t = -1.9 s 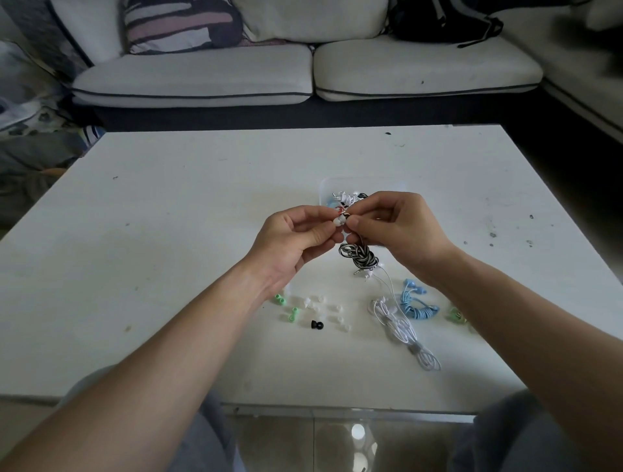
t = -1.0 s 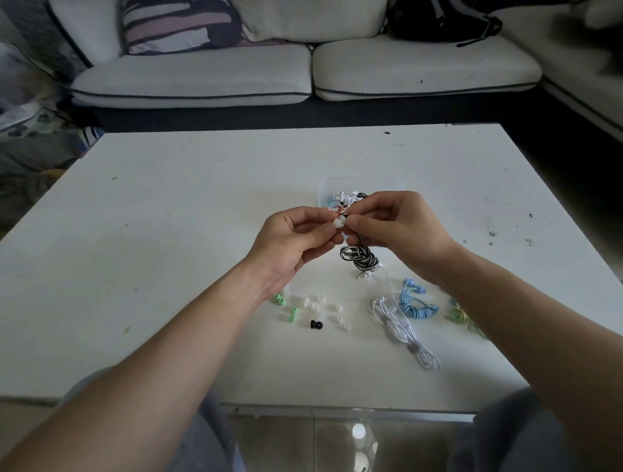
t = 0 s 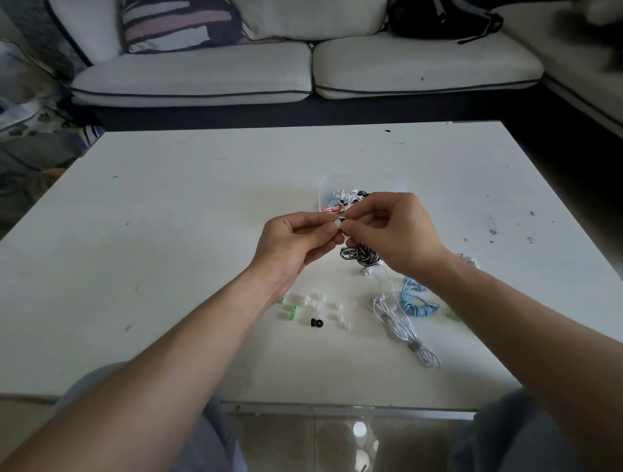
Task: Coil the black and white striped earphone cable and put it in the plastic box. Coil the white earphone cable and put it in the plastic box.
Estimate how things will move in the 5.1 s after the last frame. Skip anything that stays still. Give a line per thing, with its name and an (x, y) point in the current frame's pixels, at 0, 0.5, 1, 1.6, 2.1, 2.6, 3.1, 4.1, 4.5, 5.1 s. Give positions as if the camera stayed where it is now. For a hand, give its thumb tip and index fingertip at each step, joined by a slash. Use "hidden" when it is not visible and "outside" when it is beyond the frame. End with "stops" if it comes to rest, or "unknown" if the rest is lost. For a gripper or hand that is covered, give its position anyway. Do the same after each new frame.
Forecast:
black and white striped earphones: (361, 254) (359, 256) (362, 264) (354, 266) (359, 268) (354, 250) (356, 205) (370, 196) stops
translucent white ear tip: (338, 224) (338, 224) (343, 226) (343, 225) (341, 237) (352, 207) (385, 173) hidden hidden hidden
left hand: (334, 228)/(337, 221) (335, 229)/(337, 222) (341, 230)/(340, 224) (341, 229)/(338, 222) (340, 243)/(332, 228) (373, 279)/(367, 259) (358, 226)/(359, 217) (361, 228)/(369, 228) (329, 232)/(333, 236) (305, 298)/(316, 295)
right hand: (346, 226)/(348, 221) (348, 225)/(348, 221) (350, 229)/(347, 228) (347, 228)/(338, 224) (348, 238)/(338, 234) (357, 210)/(351, 209) (379, 181)/(385, 175) (391, 206)/(380, 211) (383, 270)/(368, 269) (379, 234)/(375, 232)

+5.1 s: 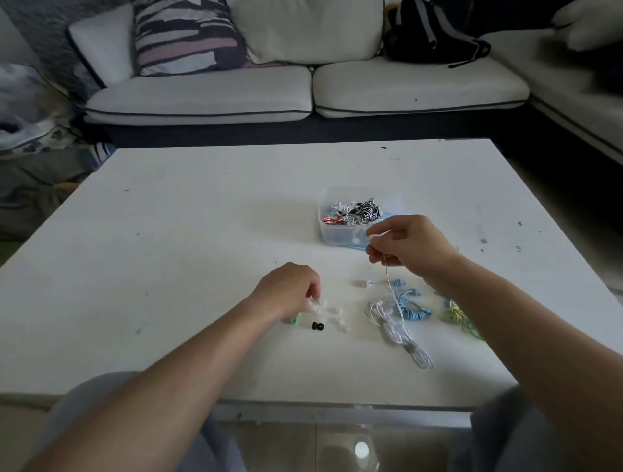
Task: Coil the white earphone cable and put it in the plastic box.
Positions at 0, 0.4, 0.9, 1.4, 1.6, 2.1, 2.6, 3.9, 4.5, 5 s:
white earphones: (405, 336) (402, 332) (402, 332) (394, 330) (394, 328) (399, 313) (399, 314) stops
translucent white ear tip: hidden hidden hidden (333, 246) (336, 241) (340, 238) (341, 236) (343, 243) stops
left hand: (306, 302)/(317, 299) (303, 300)/(316, 298) (297, 289)/(312, 288) (328, 252)/(327, 232) (332, 249)/(333, 227) (338, 247)/(339, 224) (340, 241)/(335, 223) (340, 250)/(340, 233) stops
right hand: (374, 241)/(371, 239) (360, 244)/(356, 242) (361, 245)/(356, 243) (344, 249)/(345, 247) (348, 245)/(347, 241) (349, 242)/(349, 237) (349, 239)/(348, 236) (350, 244)/(347, 243) stops

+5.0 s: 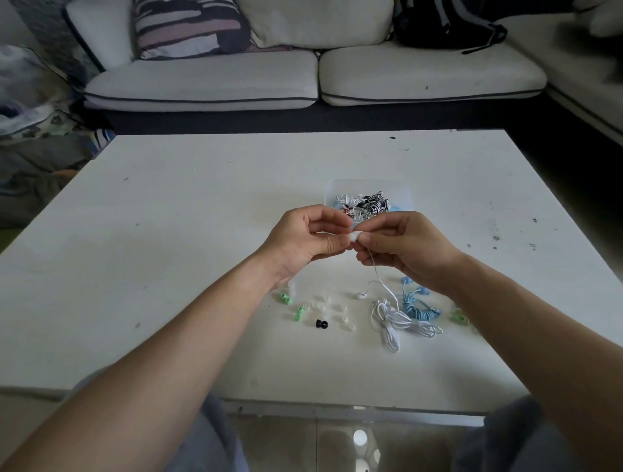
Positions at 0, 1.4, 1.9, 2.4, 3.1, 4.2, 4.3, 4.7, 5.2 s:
white earphones: (410, 324) (410, 322) (410, 321) (410, 323) (410, 324) (412, 327) (411, 326) (403, 318) (395, 308)
left hand: (350, 243)/(350, 226) (350, 248)/(352, 230) (353, 243)/(357, 231) (333, 249)/(333, 251) (317, 294)/(328, 290) (330, 269)/(335, 259) (336, 265)/(339, 254) (337, 242)/(339, 234) (339, 231)/(341, 217)
right hand: (361, 242)/(354, 238) (361, 244)/(359, 240) (362, 240)/(355, 235) (376, 266)/(371, 265) (359, 306)/(371, 290) (361, 247)/(367, 256) (362, 237)/(360, 252) (373, 216)/(362, 214) (358, 228)/(354, 225)

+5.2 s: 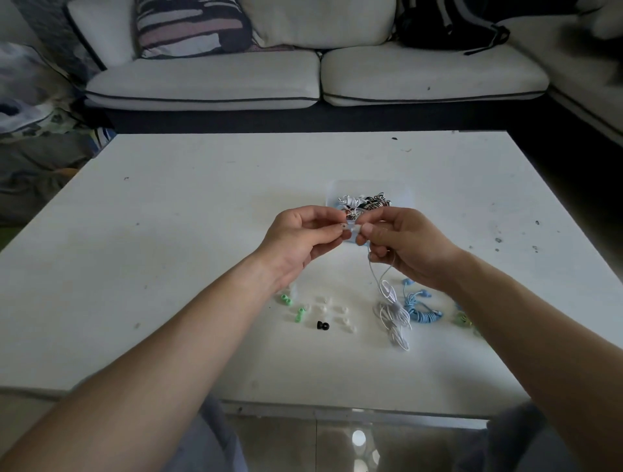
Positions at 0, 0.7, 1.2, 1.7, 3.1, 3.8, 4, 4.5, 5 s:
white earphones: (397, 311) (395, 311) (395, 310) (396, 310) (395, 309) (375, 233) (364, 194) (364, 196) (371, 200)
translucent white ear tip: (348, 227) (350, 228) (351, 230) (352, 235) (362, 218) (405, 170) (406, 156) hidden hidden
left hand: (341, 233)/(343, 219) (348, 236)/(343, 221) (345, 236)/(345, 223) (349, 240)/(348, 227) (356, 242)/(361, 232) (376, 244)/(367, 229) (367, 204)/(358, 193) (353, 214)/(359, 197) (354, 203)/(363, 200)
right hand: (361, 230)/(357, 226) (359, 229)/(359, 227) (361, 230)/(360, 228) (361, 235)/(360, 235) (370, 220)/(366, 219) (411, 176)/(403, 176) (412, 161)/(404, 162) (378, 190)/(379, 188) (391, 183)/(385, 194)

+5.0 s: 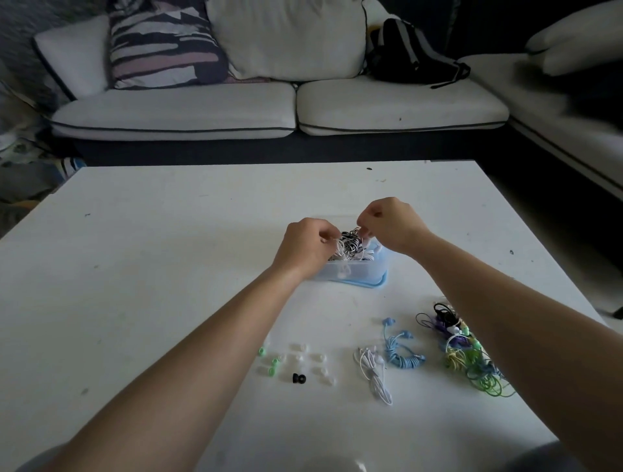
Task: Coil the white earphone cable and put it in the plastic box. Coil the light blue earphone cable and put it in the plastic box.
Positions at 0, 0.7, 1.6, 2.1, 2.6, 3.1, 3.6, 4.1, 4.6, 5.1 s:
white earphones: (342, 249) (380, 250) (322, 282) stops
light blue earphones: (403, 353) (403, 353) (395, 352) (388, 313) (366, 322) (343, 309) (337, 307) (331, 309) (332, 314) (332, 316)
translucent white ear tip: (303, 347) (303, 347) (303, 347) hidden hidden hidden (315, 261) (315, 264) (316, 268) (318, 270)
left hand: (329, 240)/(339, 237) (353, 245)/(371, 246) (298, 296)/(311, 300) (308, 344)/(310, 340) (300, 346)/(311, 345) (305, 276)/(310, 270) (306, 272)/(313, 256) (308, 271)/(315, 258) (311, 275)/(317, 261) (314, 277)/(319, 261)
right hand: (366, 219)/(360, 231) (393, 223)/(375, 223) (381, 306)/(388, 308) (356, 282)/(360, 276) (343, 277)/(332, 267) (339, 268)/(328, 263) (335, 267)/(324, 261) (333, 264)/(328, 266) (333, 268)/(325, 269) (333, 271)/(327, 272)

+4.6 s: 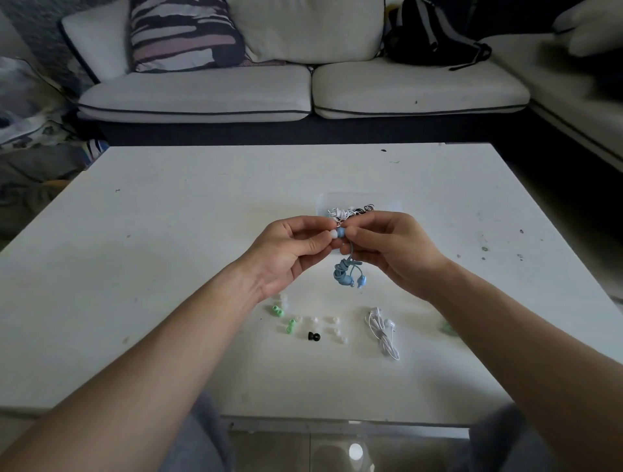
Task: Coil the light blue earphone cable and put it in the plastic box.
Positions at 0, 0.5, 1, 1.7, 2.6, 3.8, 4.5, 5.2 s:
light blue earphones: (347, 272) (347, 274) (353, 274) (349, 264) (351, 256) (333, 276) (338, 275) (331, 272)
translucent white ear tip: (333, 234) (334, 235) (338, 238) (350, 216) hidden hidden hidden hidden
translucent white ear tip: (282, 298) (282, 298) (282, 298) (282, 298) (282, 298) (282, 298) (297, 267) (315, 229)
left hand: (329, 239)/(334, 225) (331, 240)/(336, 226) (336, 242)/(340, 228) (326, 236)/(333, 242) (342, 256)/(340, 260) (289, 280)/(288, 282) (288, 270)/(291, 268) (309, 228)/(318, 225)
right hand: (349, 233)/(341, 233) (349, 235)/(343, 236) (350, 238)/(346, 236) (360, 220)/(354, 220) (376, 222)/(367, 209) (340, 240)/(329, 239) (337, 242)/(334, 241) (333, 238)/(332, 237)

